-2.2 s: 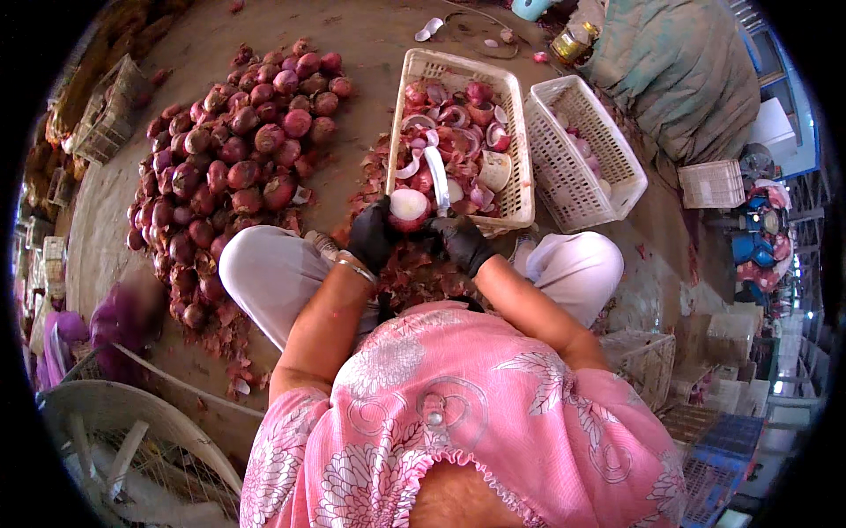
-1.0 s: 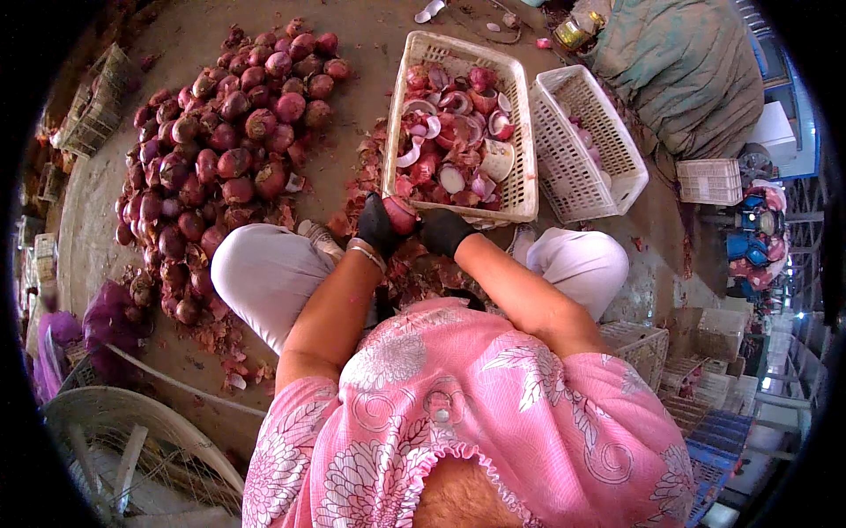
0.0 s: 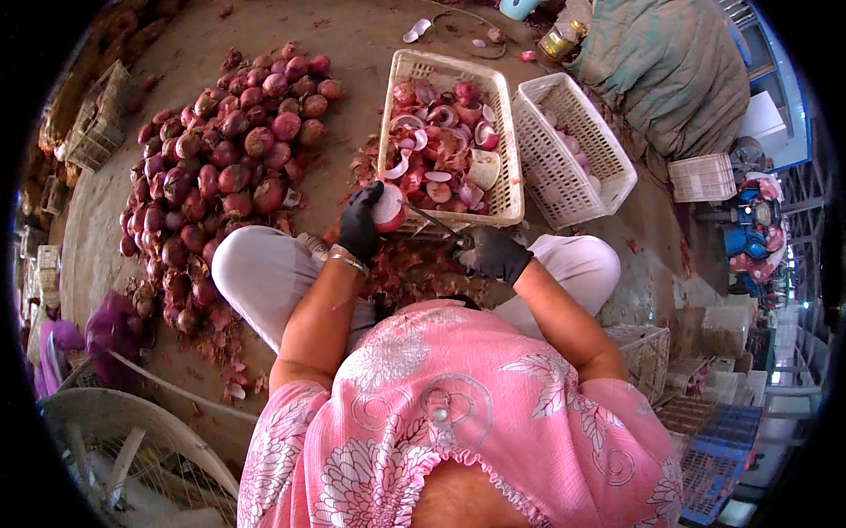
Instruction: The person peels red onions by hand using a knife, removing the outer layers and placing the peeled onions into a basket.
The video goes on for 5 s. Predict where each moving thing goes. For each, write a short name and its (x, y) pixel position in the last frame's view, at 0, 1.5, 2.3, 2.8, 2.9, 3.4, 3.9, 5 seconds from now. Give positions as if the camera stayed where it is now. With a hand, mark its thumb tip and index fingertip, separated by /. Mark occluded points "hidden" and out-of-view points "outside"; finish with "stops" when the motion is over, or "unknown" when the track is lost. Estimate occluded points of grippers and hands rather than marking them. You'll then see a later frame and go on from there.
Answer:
knife: (430, 219) (446, 224) (494, 202) (606, 137) (546, 134) (464, 197) (466, 206) (410, 174)
small red onion: (386, 207) (423, 226) (460, 219) hidden hidden hidden hidden hidden
medium red onion: (234, 177) (234, 177) (234, 177) (234, 177) (234, 177) (235, 177) hidden (382, 234)
left hand: (376, 187)/(388, 189) (414, 199)/(424, 205) (414, 203)/(432, 215) (265, 74)/(284, 58) (204, 143)/(212, 131) (236, 194)/(224, 181) (255, 193)/(244, 186) (384, 209)/(389, 202)
right hand: (454, 256)/(448, 231) (440, 236)/(438, 224) (475, 211)/(456, 209) (569, 144)/(559, 139) (519, 153)/(508, 154) (453, 211)/(459, 216) (461, 225)/(464, 225) (408, 223)/(396, 224)

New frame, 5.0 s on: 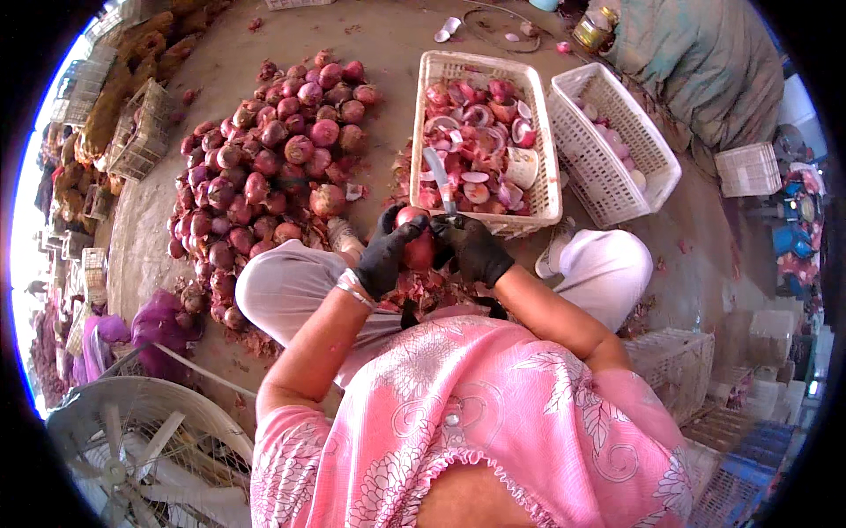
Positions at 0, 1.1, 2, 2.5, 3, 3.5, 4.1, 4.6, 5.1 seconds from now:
knife: (439, 178) (451, 226) (474, 198) (397, 229) (452, 234) (467, 219) (486, 198) (481, 225) (464, 231)
medium red onion: (414, 238) (434, 230) (422, 216) (421, 235) (429, 229) (430, 229) (423, 208) (411, 200) (412, 200)
left hand: (414, 213)/(421, 206) (411, 207)/(431, 204) (405, 193)/(430, 183) (408, 202)/(429, 208) (406, 204)/(424, 207) (417, 208)/(432, 207) (412, 196)/(430, 188) (398, 189)/(413, 178) (402, 188)/(410, 176)
right hand: (438, 226)/(428, 227) (473, 256)/(471, 248) (472, 245)/(467, 251) (436, 236)/(428, 222) (472, 255)/(468, 243) (455, 240)/(452, 229) (504, 244)/(502, 242) (504, 272)/(494, 248) (477, 251)/(471, 234)

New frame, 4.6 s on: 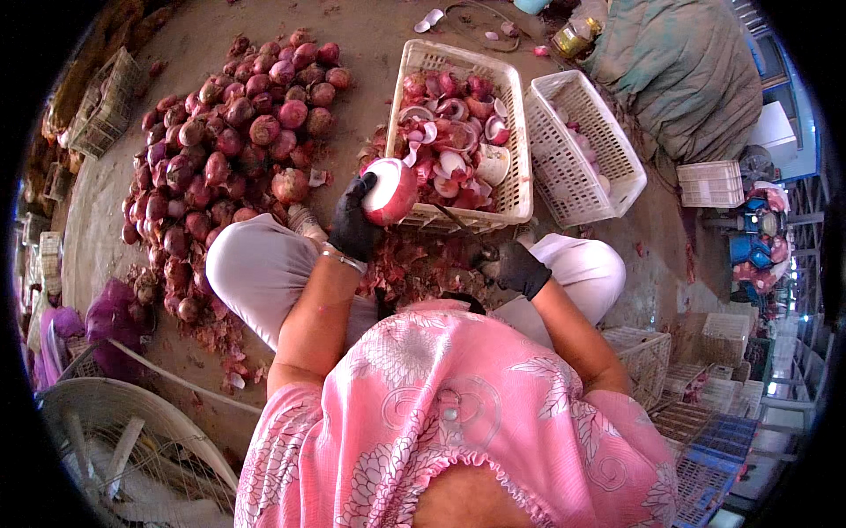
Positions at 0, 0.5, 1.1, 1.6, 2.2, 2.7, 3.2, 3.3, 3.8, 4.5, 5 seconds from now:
knife: (453, 220) (437, 226) (455, 193) (474, 174) (562, 182) (519, 179) (500, 187) (497, 188) (481, 195) (458, 214) (440, 181)
medium red onion: (387, 191) (388, 191) (439, 210) (452, 235) (502, 190) (491, 197) (540, 158) (573, 127) hidden hidden hidden
large red onion: (290, 185) (290, 185) (290, 185) (290, 185) (290, 185) (290, 185) (290, 185) (290, 185) (285, 170) (277, 230) (266, 241)
left hand: (374, 179)/(389, 169) (378, 179)/(386, 166) (436, 199)/(438, 187) (453, 202)/(462, 203) (408, 186)/(422, 188) (343, 72)/(353, 68) (261, 253)/(257, 246) (266, 268)/(255, 263) (302, 187)/(297, 162) (286, 243)/(279, 213) (279, 259)/(262, 247)
right hand: (475, 269)/(465, 244) (449, 247)/(442, 229) (451, 243)/(446, 230) (464, 226)/(454, 211) (513, 199)/(522, 174) (509, 193)/(489, 187) (553, 165)/(527, 159) (584, 160)/(566, 147) (473, 216)/(471, 213) (463, 215)/(462, 215) (449, 207)/(455, 209)

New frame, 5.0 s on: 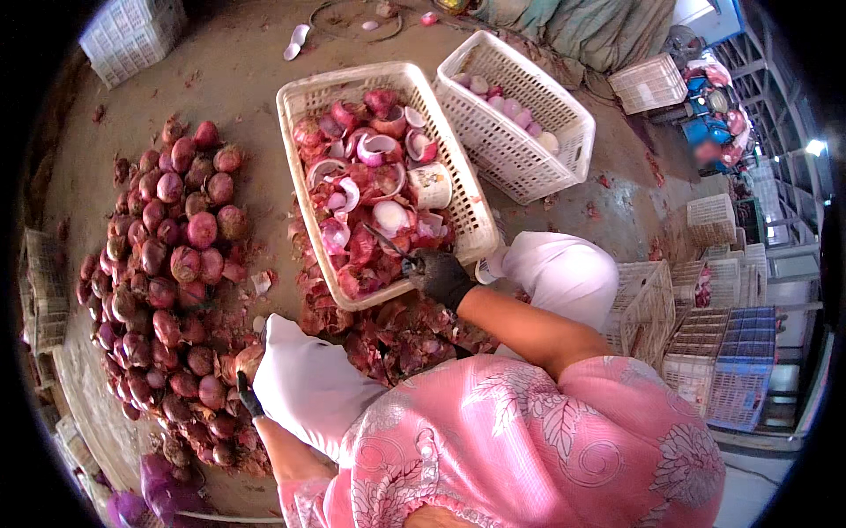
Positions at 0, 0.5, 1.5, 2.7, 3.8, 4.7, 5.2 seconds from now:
knife: (386, 242) (347, 254) (408, 327) (357, 285) hidden (359, 318) (389, 288)
large red onion: (249, 363) (194, 383) (374, 332) (358, 321) (360, 339) (353, 324) (367, 316)
left hand: (269, 372)/(247, 367) (185, 411)/(162, 366) (338, 306)/(364, 297) (335, 300)/(346, 284) (307, 327)/(343, 298) (313, 311)/(351, 283) (319, 302)/(355, 278)
right hand: (408, 267)/(415, 264) (370, 309)/(356, 285) (425, 338)/(417, 321) (397, 310)/(393, 300) (394, 290)/(393, 286) (416, 322)/(413, 312) (412, 310)/(412, 303)

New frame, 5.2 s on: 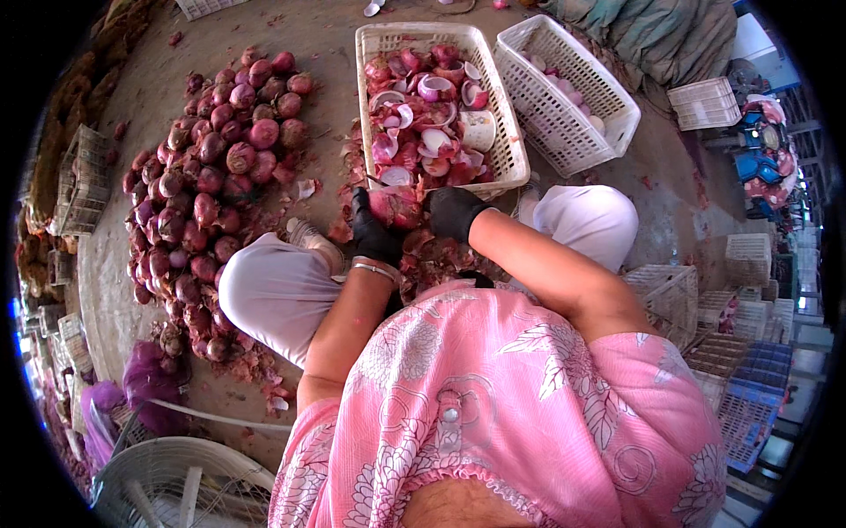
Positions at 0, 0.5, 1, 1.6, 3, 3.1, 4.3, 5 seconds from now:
knife: (420, 198) (423, 180) (426, 156) (365, 227) hidden hidden (470, 130) (467, 111)
large red onion: (394, 207) (380, 216) (381, 190) (371, 224) (374, 209) (370, 209) (393, 104) (425, 84)
left hand: (355, 187)/(391, 178) (344, 198)/(370, 188) (335, 182)/(365, 161) (349, 186)/(389, 178) (345, 193)/(369, 182) (343, 193)/(367, 183) (367, 93)/(389, 80) (405, 68)/(422, 66)
right hand: (437, 222)/(439, 218) (418, 223)/(417, 220) (427, 191)/(414, 202) (407, 231)/(395, 209) (403, 219)/(399, 213) (401, 217)/(397, 214) (493, 159)/(492, 153) (483, 123)/(474, 114)

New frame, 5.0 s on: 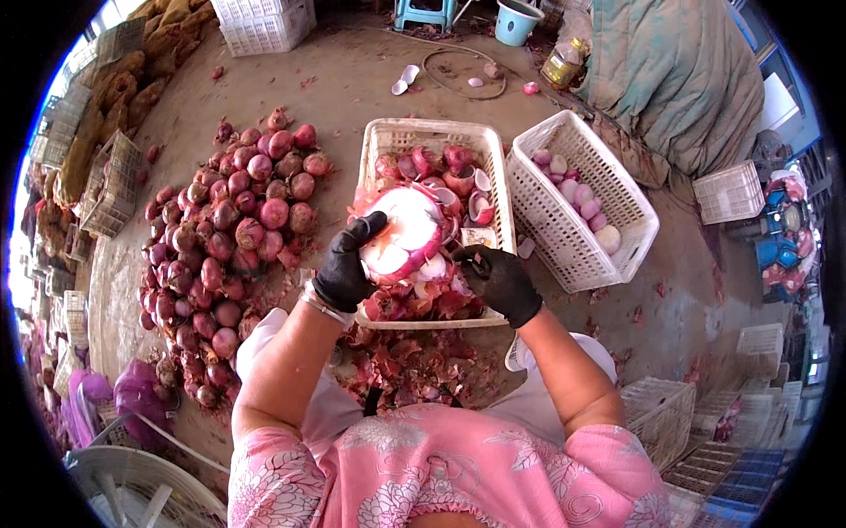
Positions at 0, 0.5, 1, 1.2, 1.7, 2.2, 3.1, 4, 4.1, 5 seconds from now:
knife: (453, 251) (451, 204) (526, 215) (507, 257) (503, 254) (475, 236) (522, 206) (534, 291) (533, 281) (516, 186)
large red onion: (400, 232) (451, 277) (446, 277) (447, 276) (450, 282) (448, 290) (454, 275) (543, 223) (596, 191) hidden
left hand: (379, 216)/(403, 207) (443, 263)/(455, 261) (435, 256)/(452, 255) (434, 253)/(452, 253) (440, 262)/(451, 262) (445, 290)/(455, 272) (451, 268)/(451, 254) (427, 244)/(438, 244) (430, 245)/(446, 244) (434, 215)/(449, 219)
right hand: (468, 266)/(460, 254) (464, 265)/(460, 249) (492, 265)/(491, 247) (486, 270)/(488, 249) (479, 275)/(482, 259) (466, 280)/(468, 254) (484, 244)/(492, 221) (555, 219)/(526, 219) (606, 214)/(572, 206) (471, 237)/(485, 229)

